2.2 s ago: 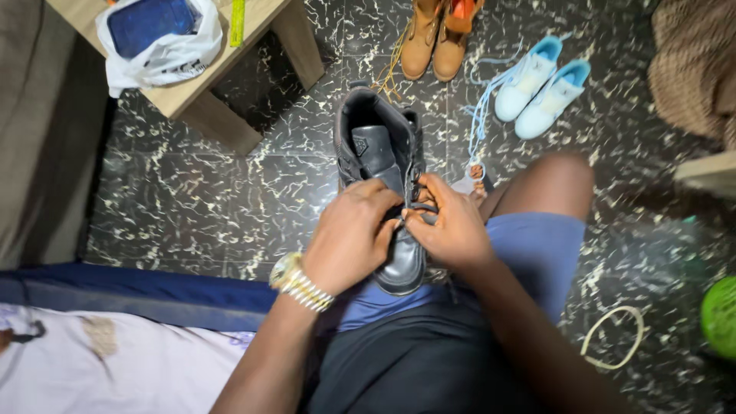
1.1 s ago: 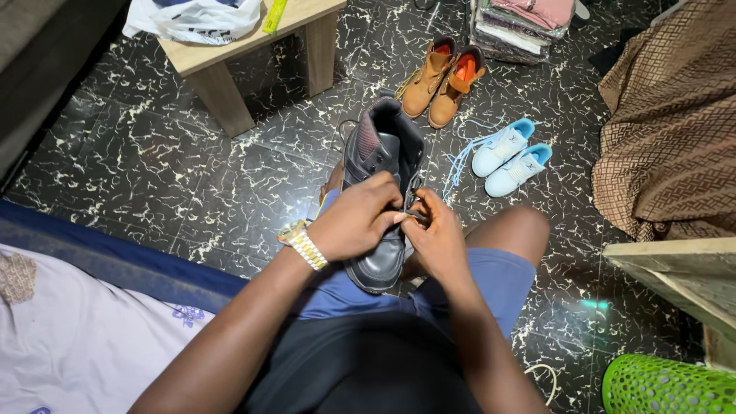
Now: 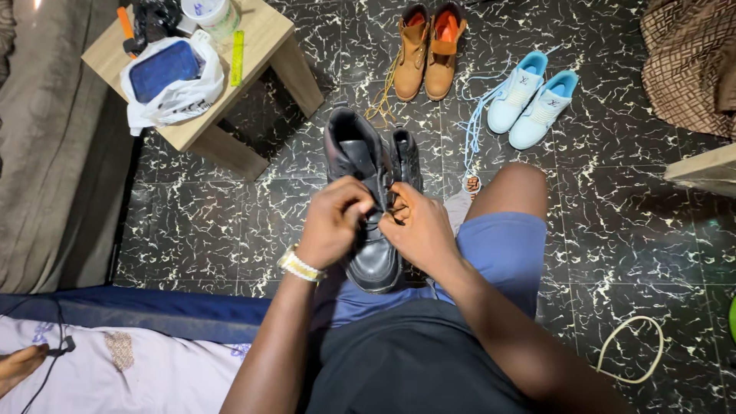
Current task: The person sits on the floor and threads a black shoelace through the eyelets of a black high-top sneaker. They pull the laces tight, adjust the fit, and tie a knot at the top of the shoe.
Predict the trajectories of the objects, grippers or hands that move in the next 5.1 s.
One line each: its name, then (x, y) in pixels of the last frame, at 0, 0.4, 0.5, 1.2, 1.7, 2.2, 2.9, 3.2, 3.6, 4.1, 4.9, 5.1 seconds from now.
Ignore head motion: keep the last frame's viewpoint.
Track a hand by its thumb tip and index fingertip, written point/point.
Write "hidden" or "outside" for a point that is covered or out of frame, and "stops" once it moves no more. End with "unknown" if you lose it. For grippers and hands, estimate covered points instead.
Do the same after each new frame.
black high-top sneaker: (368, 200) (370, 195) (371, 197) (376, 185) (379, 184) (381, 183) (364, 188) (367, 186) (371, 182) stops
black shoelace: (377, 215) (360, 198) (354, 204) (404, 211) (448, 207) (389, 209) (353, 218) (360, 214) (363, 208) (363, 211) (360, 214) (362, 219)
left hand: (366, 206)/(366, 203) (338, 175)/(349, 179) (331, 171)/(339, 174) (375, 179)/(308, 117) (374, 192)/(335, 150) (366, 188)/(333, 154) (349, 195)/(340, 209) (351, 195)/(343, 208) (355, 195)/(348, 204) stops
right hand: (386, 218)/(393, 189) (385, 209)/(396, 186) (383, 210)/(397, 188) (414, 210)/(416, 182) (517, 161)/(503, 151) (453, 165)/(447, 151) (361, 213)/(360, 207) (366, 210)/(365, 201) (372, 201)/(367, 192) (367, 204)/(362, 191) (365, 206)/(369, 197) (367, 216)/(364, 203)

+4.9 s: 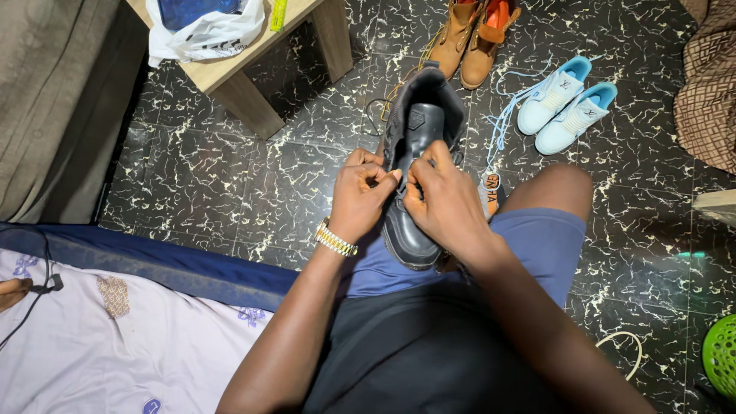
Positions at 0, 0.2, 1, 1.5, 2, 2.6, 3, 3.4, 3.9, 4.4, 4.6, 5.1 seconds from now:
black shoelace: (403, 193) (403, 199) (423, 195) (405, 198) (402, 202) (404, 198) (415, 197) (416, 196) (424, 193) (403, 199) (400, 203) (409, 202)
right hand: (410, 186)/(415, 178) (408, 197)/(408, 183) (442, 190)/(455, 184) (414, 194)/(406, 181) (412, 200)/(407, 174) (415, 196)/(411, 176) (422, 185)/(430, 173) (437, 195)/(437, 184) (497, 183)/(503, 162) (413, 196)/(418, 191) (409, 201)/(412, 192) (420, 194)/(422, 188)

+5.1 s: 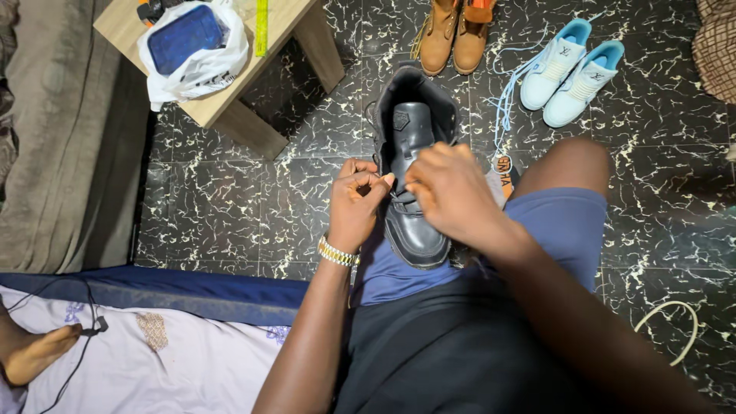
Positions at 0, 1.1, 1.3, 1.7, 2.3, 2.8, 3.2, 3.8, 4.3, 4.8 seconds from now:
black shoelace: (404, 198) (419, 205) (417, 209) (420, 202) (421, 205) (428, 203) (431, 207) (417, 206) (421, 202) (418, 197)
left hand: (391, 180)/(384, 191) (398, 179)/(380, 187) (397, 191)/(388, 181) (409, 201)/(409, 195) (416, 199)/(411, 196) (418, 191)/(413, 190) (425, 207)/(419, 195) (409, 192)/(401, 188) (412, 194)/(404, 184) (398, 190)/(404, 179)
right hand: (413, 188)/(414, 182) (429, 177)/(451, 145) (417, 175)/(440, 142) (421, 173)/(438, 141) (424, 174)/(431, 146) (431, 175)/(435, 150) (426, 179)/(432, 153) (425, 180)/(432, 154) (431, 176)/(426, 159) (438, 169)/(430, 160)

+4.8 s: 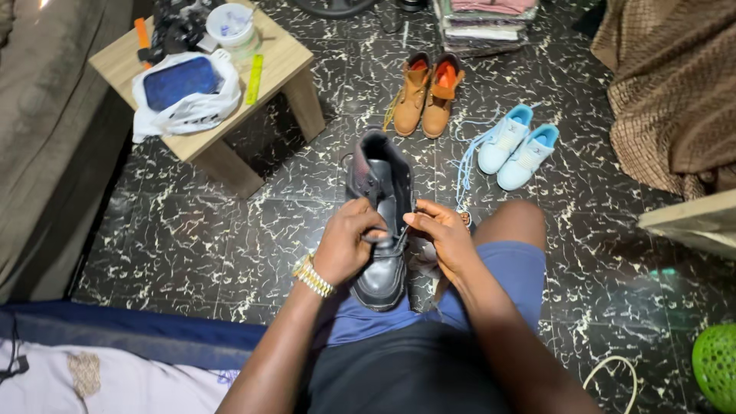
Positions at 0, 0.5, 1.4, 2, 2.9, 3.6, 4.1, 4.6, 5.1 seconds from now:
black shoelace: (391, 243) (389, 241) (376, 238) (397, 254) (393, 247) (393, 245) (402, 253) (403, 249) (397, 249)
left hand: (373, 235)/(378, 225) (388, 239)/(388, 229) (358, 242)/(365, 215) (390, 240)/(392, 236) (388, 230)/(383, 233) (389, 228)/(385, 231) (400, 253)/(393, 245) (404, 249)/(396, 235) (396, 236)/(391, 234)

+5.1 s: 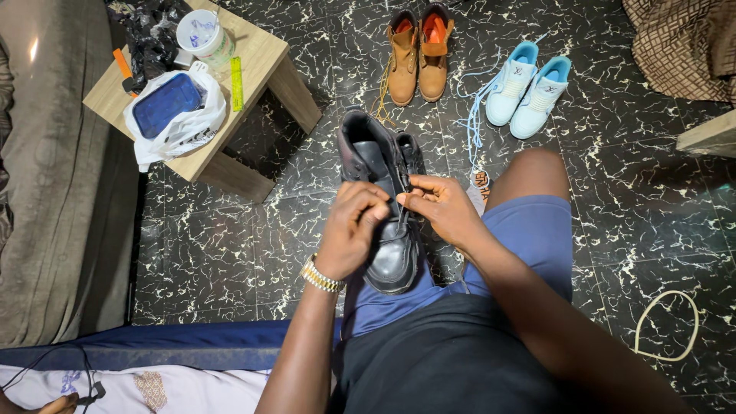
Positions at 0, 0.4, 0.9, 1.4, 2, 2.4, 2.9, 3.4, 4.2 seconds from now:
black shoelace: (392, 223) (391, 224) (390, 224) (389, 227) (397, 227) (401, 227) (399, 227) (364, 215) (394, 233)
left hand: (389, 210)/(384, 209) (385, 208)/(379, 209) (386, 209)/(381, 211) (379, 210)/(377, 208) (391, 219)/(386, 215) (395, 226)/(390, 215) (393, 213)/(388, 212) (331, 187)/(337, 186) (355, 214)/(324, 177)

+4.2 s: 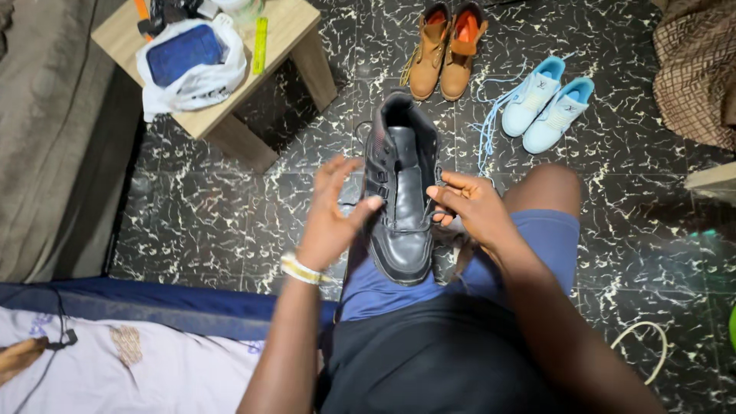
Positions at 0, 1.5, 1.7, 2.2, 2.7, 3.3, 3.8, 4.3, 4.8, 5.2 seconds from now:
black high-top sneaker: (403, 189) (392, 188) (392, 187) (395, 186) (393, 185) (393, 185) (402, 184) (395, 184) (396, 173) (400, 167)
black shoelace: (405, 230) (386, 224) (392, 227) (392, 225) (388, 223) (386, 224) (399, 225) (390, 220) (400, 212) (385, 196)
left hand: (374, 203)/(349, 160) (375, 210)/(383, 204) (379, 209)/(383, 202) (382, 210)/(383, 203) (381, 209)/(384, 203) (381, 209)/(386, 202) (397, 248)/(395, 182) (394, 232)/(354, 207) (387, 215)/(361, 184) (390, 218)/(367, 183)
right hand: (434, 193)/(429, 188) (391, 233)/(397, 227) (398, 237)/(403, 231) (393, 239)/(405, 228) (386, 239)/(404, 227) (391, 238)/(403, 231) (404, 233)/(410, 235) (407, 230)/(412, 232) (411, 220)/(418, 225) (395, 213)/(407, 216)

